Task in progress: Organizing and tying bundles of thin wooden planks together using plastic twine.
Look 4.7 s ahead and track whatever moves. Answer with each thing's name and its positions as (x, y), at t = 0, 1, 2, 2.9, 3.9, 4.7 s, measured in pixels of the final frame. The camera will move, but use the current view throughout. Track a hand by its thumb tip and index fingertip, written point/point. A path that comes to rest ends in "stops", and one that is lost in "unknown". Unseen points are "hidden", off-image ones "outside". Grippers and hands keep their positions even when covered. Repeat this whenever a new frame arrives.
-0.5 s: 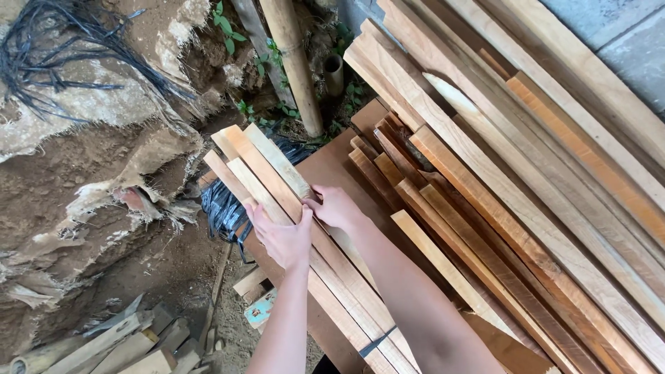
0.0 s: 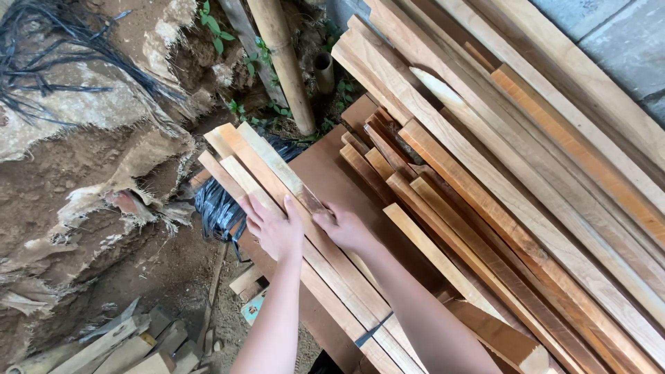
tied bundle of pale wooden planks: (338, 286) (386, 336) outside outside outside outside
left hand: (287, 197)/(249, 194) (318, 263)/(311, 266) outside outside outside outside
right hand: (317, 216)/(323, 205) (340, 248)/(362, 235) outside outside outside outside

